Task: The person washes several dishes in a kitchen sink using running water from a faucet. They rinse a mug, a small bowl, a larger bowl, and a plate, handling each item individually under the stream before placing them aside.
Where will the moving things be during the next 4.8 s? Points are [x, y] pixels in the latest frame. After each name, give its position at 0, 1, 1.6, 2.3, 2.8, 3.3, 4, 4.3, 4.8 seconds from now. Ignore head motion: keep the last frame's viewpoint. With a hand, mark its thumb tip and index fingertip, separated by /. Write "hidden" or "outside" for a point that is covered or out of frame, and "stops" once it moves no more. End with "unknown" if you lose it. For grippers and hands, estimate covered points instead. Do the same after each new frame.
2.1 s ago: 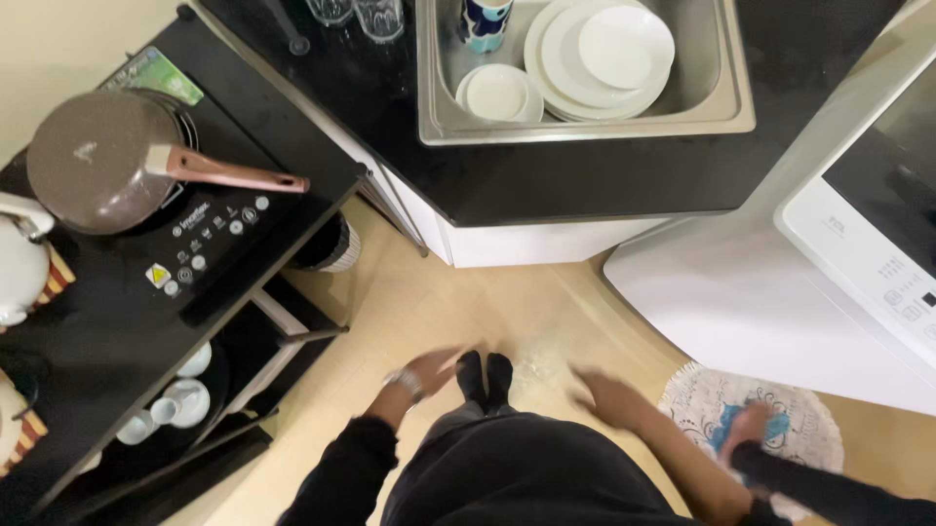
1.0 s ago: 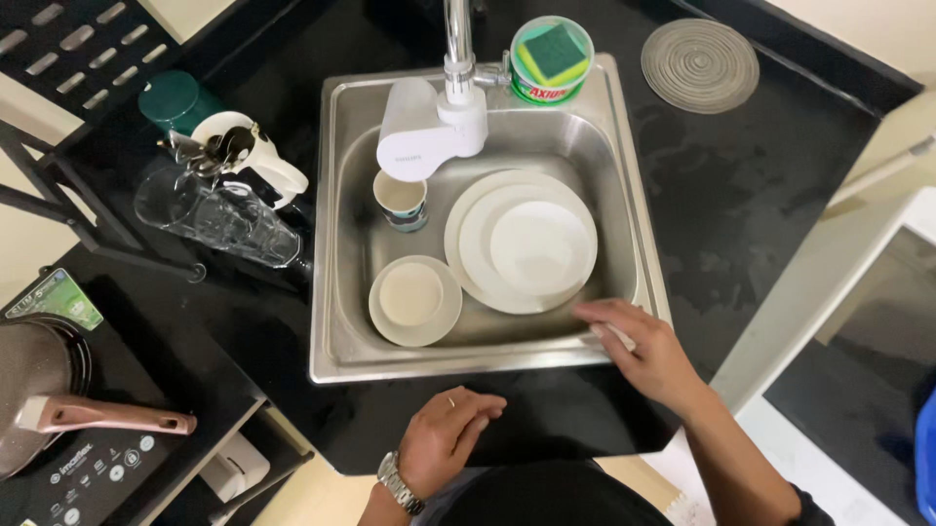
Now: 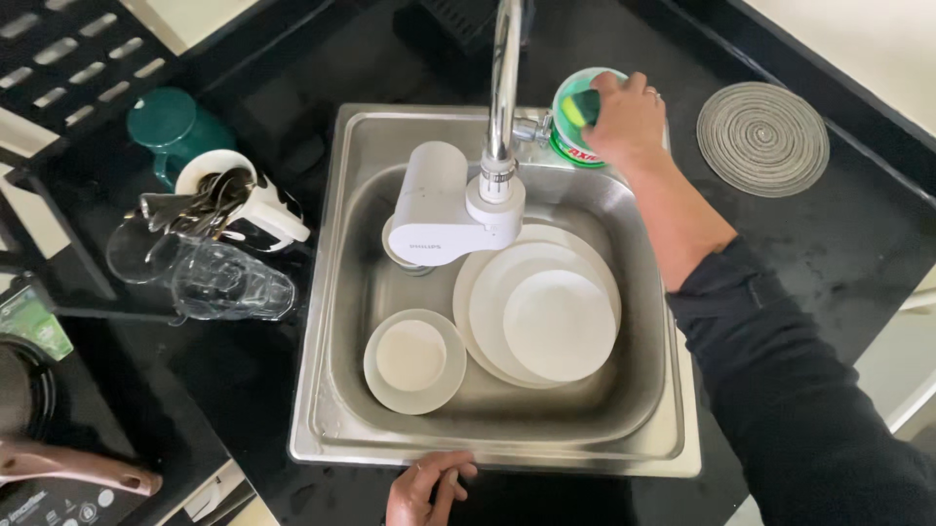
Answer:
green and yellow sponge: [582, 108] [623, 343] [609, 126] [601, 120] stops
left hand: [451, 475]/[471, 464] [427, 427]/[437, 414] [395, 432]/[405, 414] [395, 433]/[408, 423] stops
right hand: [588, 132]/[598, 85] [674, 342]/[627, 331] [625, 123]/[630, 114] [524, 225]/[513, 236] [553, 133]/[558, 111] [553, 120]/[546, 118] [545, 131]/[543, 126] [542, 132]/[542, 128] [534, 185]/[550, 154]

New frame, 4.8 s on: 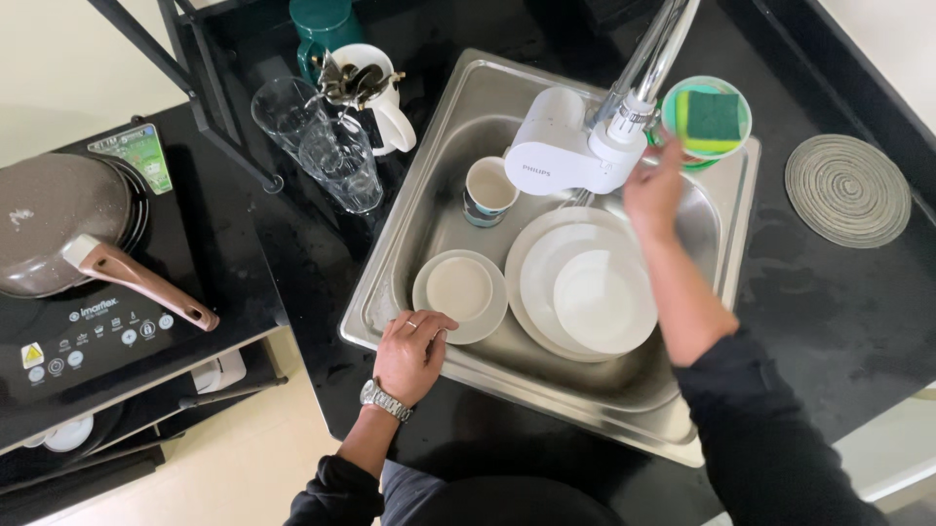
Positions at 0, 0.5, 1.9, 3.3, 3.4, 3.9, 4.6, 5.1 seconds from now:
right hand: [627, 167]/[652, 141] [569, 191]/[561, 205] [658, 116]/[648, 108] [649, 118]/[647, 116] [649, 118]/[647, 117] [652, 119]/[648, 118] [615, 173]/[615, 159] [563, 185]/[563, 189]

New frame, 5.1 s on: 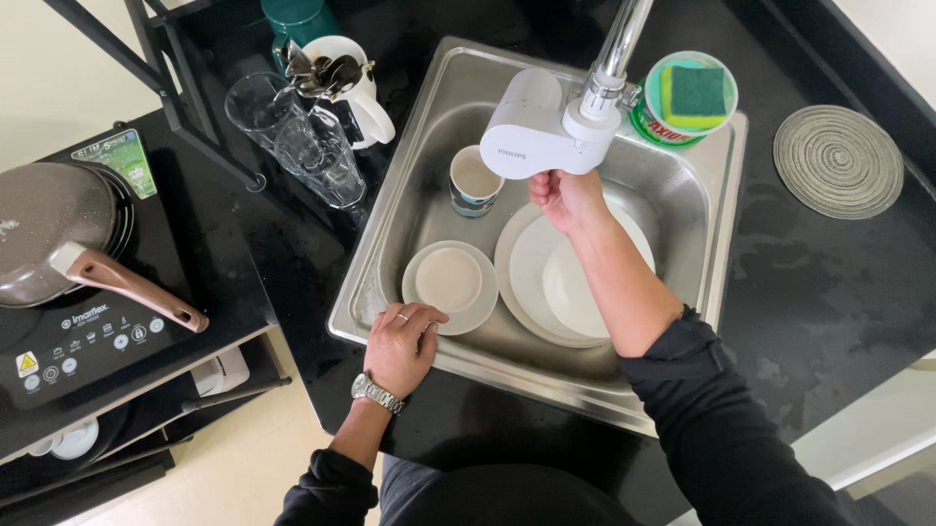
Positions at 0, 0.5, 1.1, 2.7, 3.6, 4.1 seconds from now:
left hand: [432, 334]/[444, 332] [518, 254]/[521, 251] [563, 227]/[561, 212] [590, 193]/[606, 184] [524, 178]/[531, 172] [553, 217]/[547, 193]
right hand: [547, 169]/[546, 173] [544, 209]/[526, 199] [543, 187]/[552, 194] [542, 225]/[535, 214] [562, 237]/[562, 233] [555, 226]/[553, 231]

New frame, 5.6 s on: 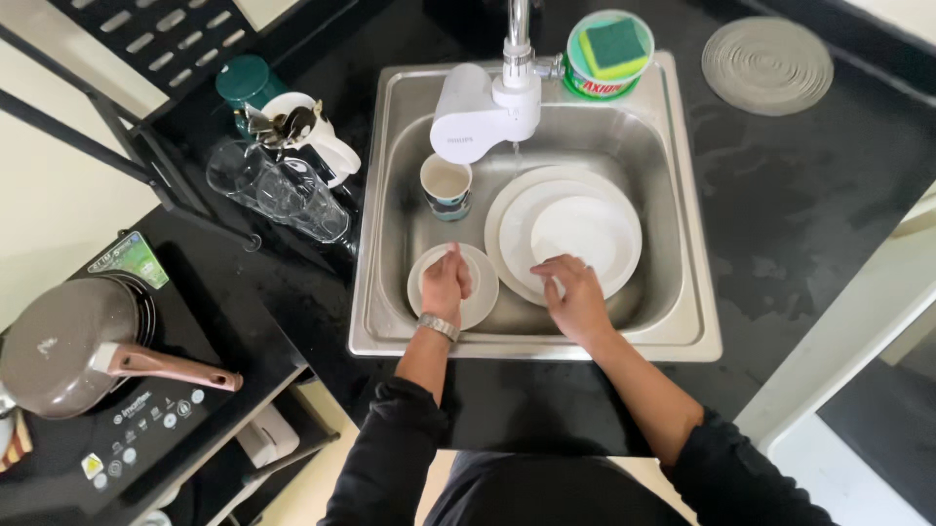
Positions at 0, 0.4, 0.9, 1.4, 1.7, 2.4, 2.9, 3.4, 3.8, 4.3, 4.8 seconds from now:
left hand: [457, 253]/[467, 283] [468, 266]/[482, 259] [477, 262]/[486, 258] [471, 262]/[480, 255] [468, 268]/[478, 259] [489, 273]/[499, 267] [531, 133]/[547, 146] [522, 137]/[519, 153] [542, 184]/[539, 167] [475, 207]/[465, 181] [470, 207]/[467, 203]

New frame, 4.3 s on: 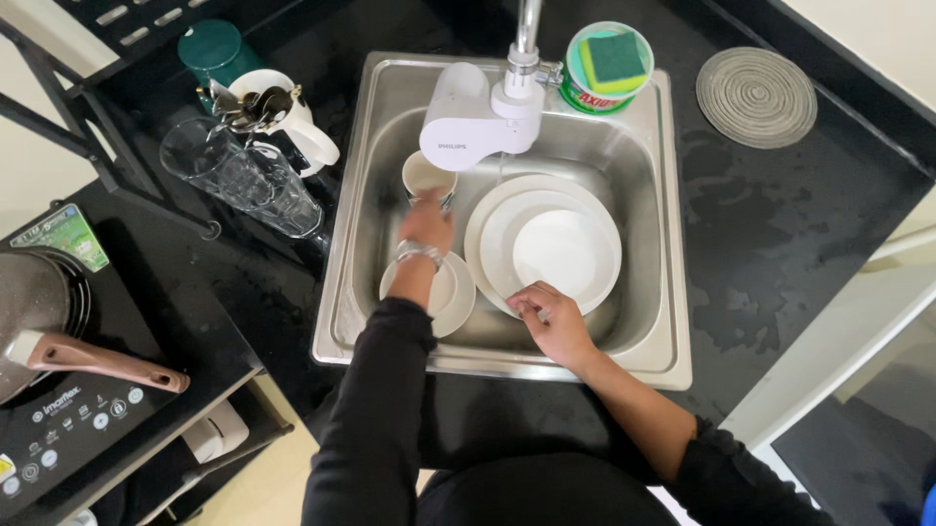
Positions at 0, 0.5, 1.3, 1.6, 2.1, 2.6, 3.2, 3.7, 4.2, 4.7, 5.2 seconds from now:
blue floral mug: [429, 180] [428, 182] [501, 201] [519, 215] [530, 190] [533, 195] [532, 197] [492, 211] [521, 229] [503, 201] [502, 198]
left hand: [454, 215]/[447, 187] [449, 214]/[446, 209] [492, 215]/[485, 211] [495, 212]/[489, 222] [506, 193]/[503, 198] [510, 194]/[503, 206] [508, 197]/[509, 211] [486, 204]/[488, 206] [495, 225]/[498, 209] [505, 210]/[473, 179] [493, 235]/[459, 191]
right hand: [523, 314]/[512, 315] [521, 314]/[510, 316] [578, 234]/[563, 229] [590, 123]/[587, 104] [550, 85]/[548, 75] [554, 78]/[556, 76] [555, 80]/[553, 66] [477, 191]/[476, 178] [522, 179]/[532, 182] [543, 206]/[542, 215] [537, 182]/[534, 190]

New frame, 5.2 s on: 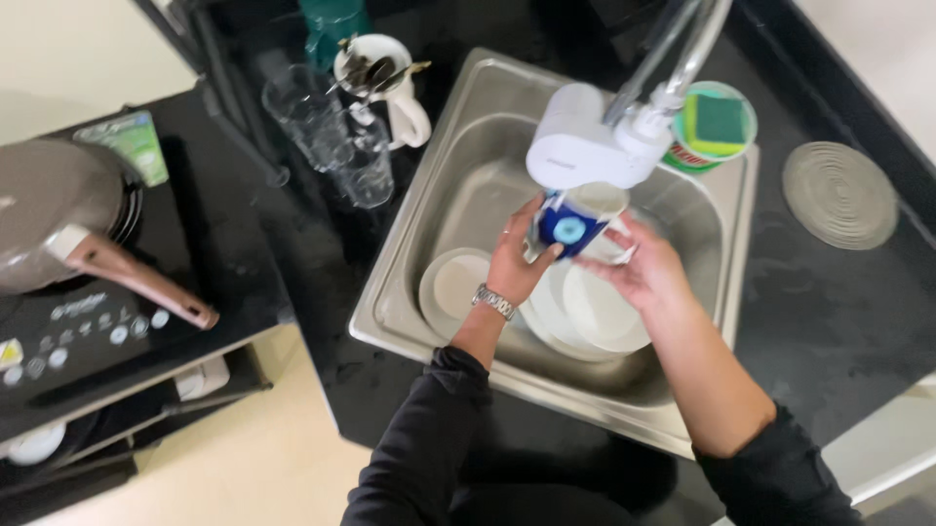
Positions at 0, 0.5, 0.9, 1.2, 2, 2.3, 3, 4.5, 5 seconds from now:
blue floral mug: [579, 221] [575, 223] [578, 230] [590, 233] [595, 222] [598, 218] [643, 235] [512, 242] [546, 277]
left hand: [562, 255]/[541, 203] [545, 271]/[545, 250] [563, 300]/[563, 257] [570, 282]/[569, 260] [541, 253]/[541, 247] [527, 252]/[535, 243] [526, 263]/[529, 242] [446, 275]/[413, 217] [404, 278]/[373, 237]
right hand: [623, 215]/[614, 222] [614, 232]/[619, 253] [605, 263]/[620, 265] [586, 288]/[612, 304] [643, 230]/[645, 256] [633, 226]/[644, 244] [634, 291]/[658, 303] [565, 267]/[566, 283] [603, 306]/[606, 335]

